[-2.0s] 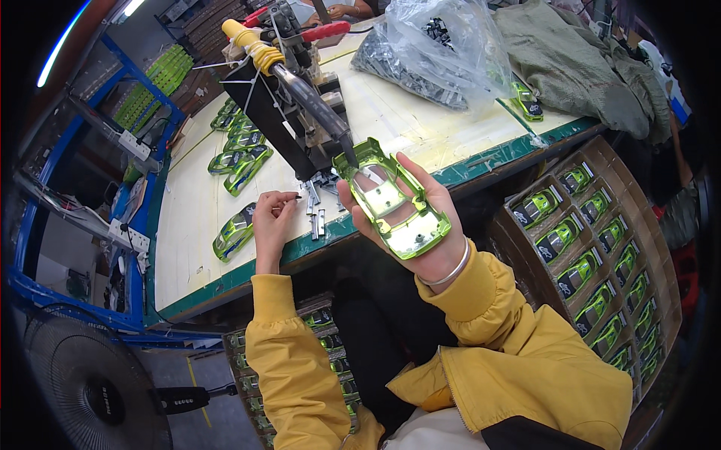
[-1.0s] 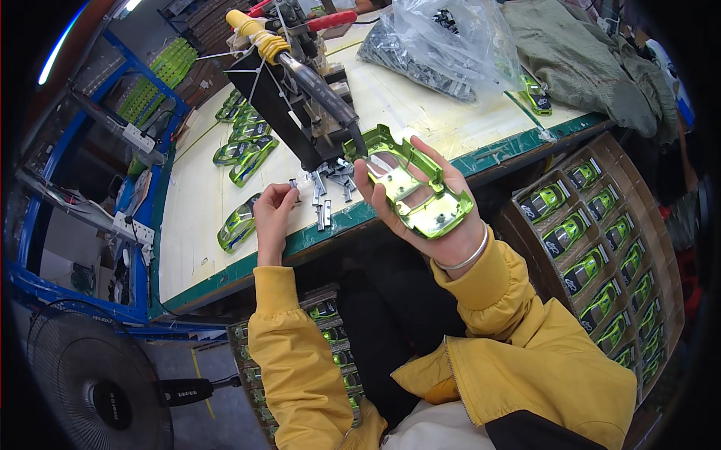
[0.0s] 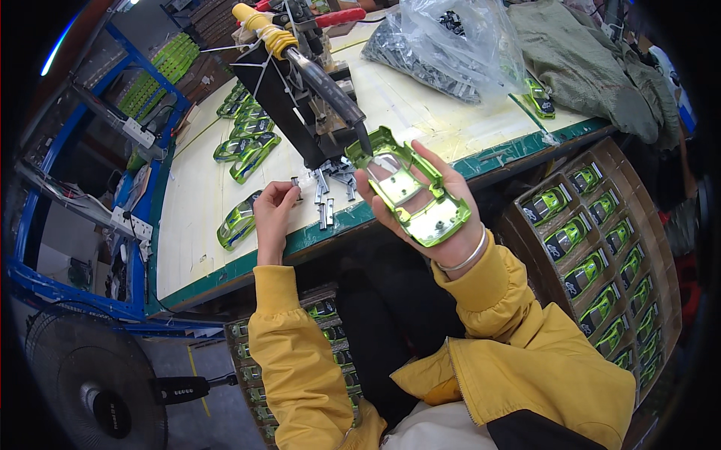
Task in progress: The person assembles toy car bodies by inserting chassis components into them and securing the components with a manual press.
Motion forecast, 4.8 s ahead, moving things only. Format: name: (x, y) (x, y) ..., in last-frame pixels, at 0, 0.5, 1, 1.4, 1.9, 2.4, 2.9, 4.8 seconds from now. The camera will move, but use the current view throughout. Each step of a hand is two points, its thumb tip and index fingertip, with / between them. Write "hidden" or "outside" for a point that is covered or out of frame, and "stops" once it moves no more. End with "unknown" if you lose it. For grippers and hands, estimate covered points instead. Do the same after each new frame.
green toy car body: (408, 188) (401, 194) (405, 190) (408, 187) (412, 194) (330, 346) (337, 449) hidden
green toy car body: hidden hidden hidden hidden hidden hidden outside (279, 442)
small silver spoiler piece: (296, 184) (296, 184) (298, 184) (297, 185) (300, 181) (255, 350) outside outside
left hand: (297, 189)/(295, 189) (297, 189)/(296, 189) (298, 188)/(296, 188) (298, 188)/(296, 188) (300, 186)/(298, 186) (261, 356)/(261, 353) outside outside

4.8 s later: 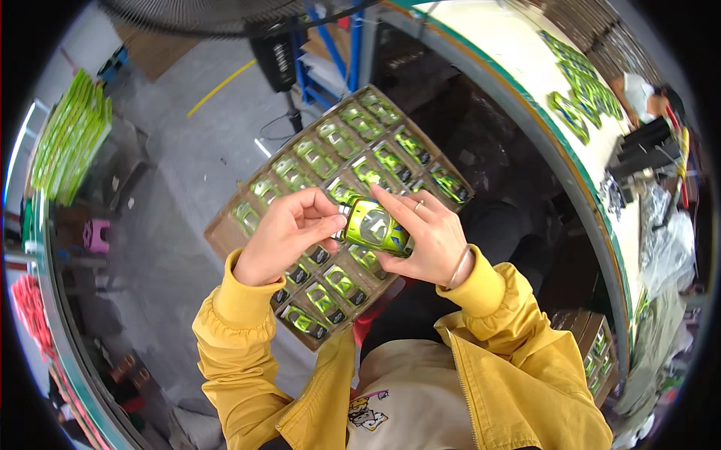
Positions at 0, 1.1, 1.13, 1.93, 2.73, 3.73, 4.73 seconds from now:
green toy car body: (377, 226) (561, 226) (561, 227) (574, 236) (643, 261) (658, 264) (660, 265)
small silver spoiler piece: (341, 223) (567, 201) (567, 202) hidden hidden hidden hidden
left hand: (340, 218)/(336, 220) (561, 200)/(553, 197) (561, 201)/(554, 198) (585, 212)/(578, 200) (594, 176)/(590, 171) (585, 173)/(589, 167) (588, 168)/(590, 165)
right hand: (390, 250)/(377, 185) (557, 245)/(586, 208) (557, 245)/(586, 208) (570, 247)/(595, 220) (639, 260)/(646, 246) (651, 262)/(659, 252) (653, 267)/(655, 244)

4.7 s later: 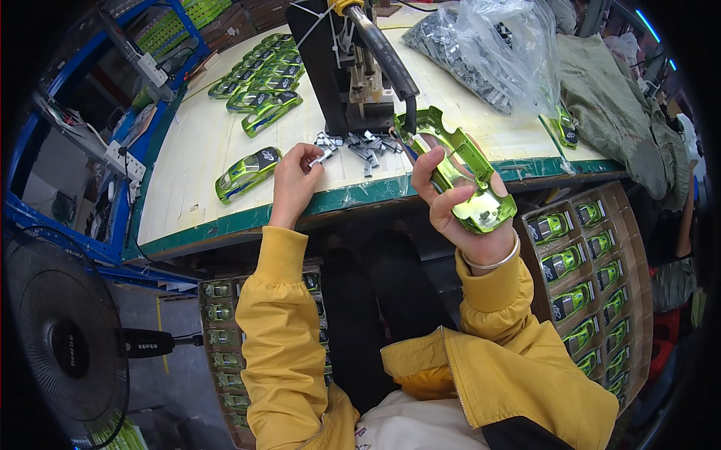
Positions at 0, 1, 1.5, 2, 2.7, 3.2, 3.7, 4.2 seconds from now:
green toy car body: (454, 170) (436, 172) (436, 173) (441, 175) (448, 171) (447, 172) (443, 173) (383, 227)
small silver spoiler piece: (320, 159) (324, 157) (309, 149) (303, 156) (299, 148) (301, 146) (302, 147) (266, 169)
left hand: (317, 165)/(317, 156) (320, 163)/(320, 153) (298, 147)/(301, 143) (293, 146)/(296, 138) (305, 152)/(297, 140) (308, 153)/(302, 137) (308, 154)/(304, 145) (272, 175)/(269, 166)
right hand: (476, 148)/(436, 128) (464, 144)/(435, 135) (454, 145)/(426, 137) (456, 151)/(425, 137) (478, 159)/(413, 138) (472, 155)/(413, 139) (464, 153)/(412, 141) (433, 180)/(401, 176)

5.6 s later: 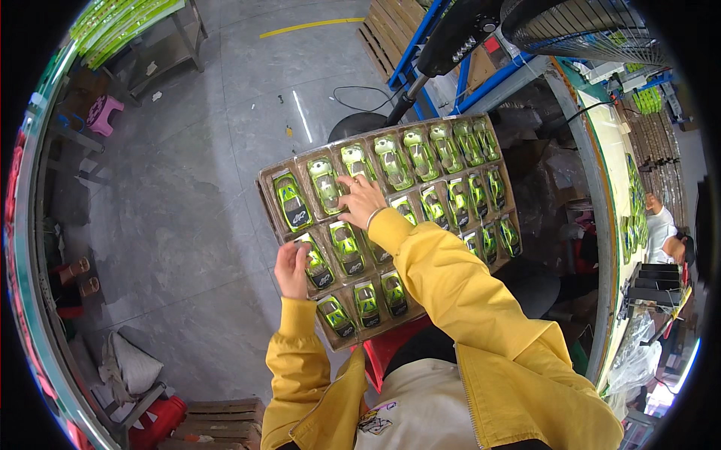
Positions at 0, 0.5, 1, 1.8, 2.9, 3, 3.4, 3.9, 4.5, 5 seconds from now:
green toy car body: (326, 186) (385, 199) (543, 303) (558, 312) (613, 358) (618, 358) (630, 358) stops
small silver spoiler piece: (304, 246) (318, 207) (562, 270) (555, 289) hidden hidden hidden hidden hidden hidden
left hand: (300, 250)/(296, 244) (322, 215)/(320, 204) (559, 273)/(553, 271) (553, 284)/(549, 284) (612, 278)/(612, 270) (613, 276)/(612, 269) (618, 269)/(616, 267) stops
right hand: (343, 216)/(344, 209) (404, 183)/(398, 191) (559, 257)/(543, 261) (557, 303)/(566, 287) (612, 359)/(618, 344) (615, 358)/(624, 347) (627, 357)/(636, 350) stops

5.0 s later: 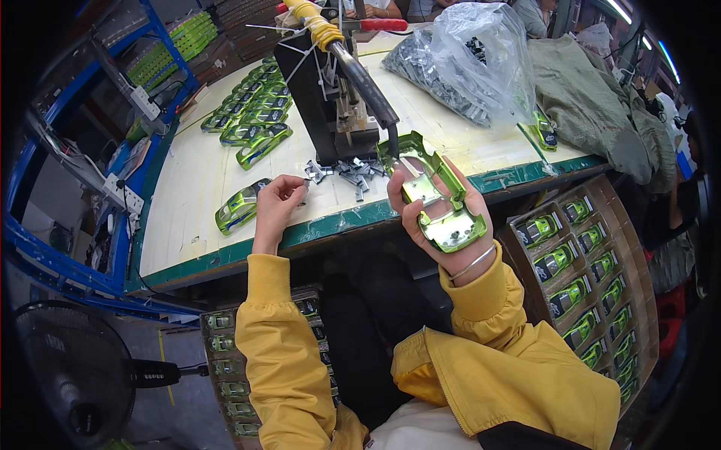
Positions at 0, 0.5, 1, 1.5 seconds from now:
green toy car body: (431, 192) (433, 191) (432, 192) (414, 200)
right hand: (446, 160)/(424, 155) (448, 159)/(424, 155) (448, 159)/(423, 155) (427, 164)/(402, 161)

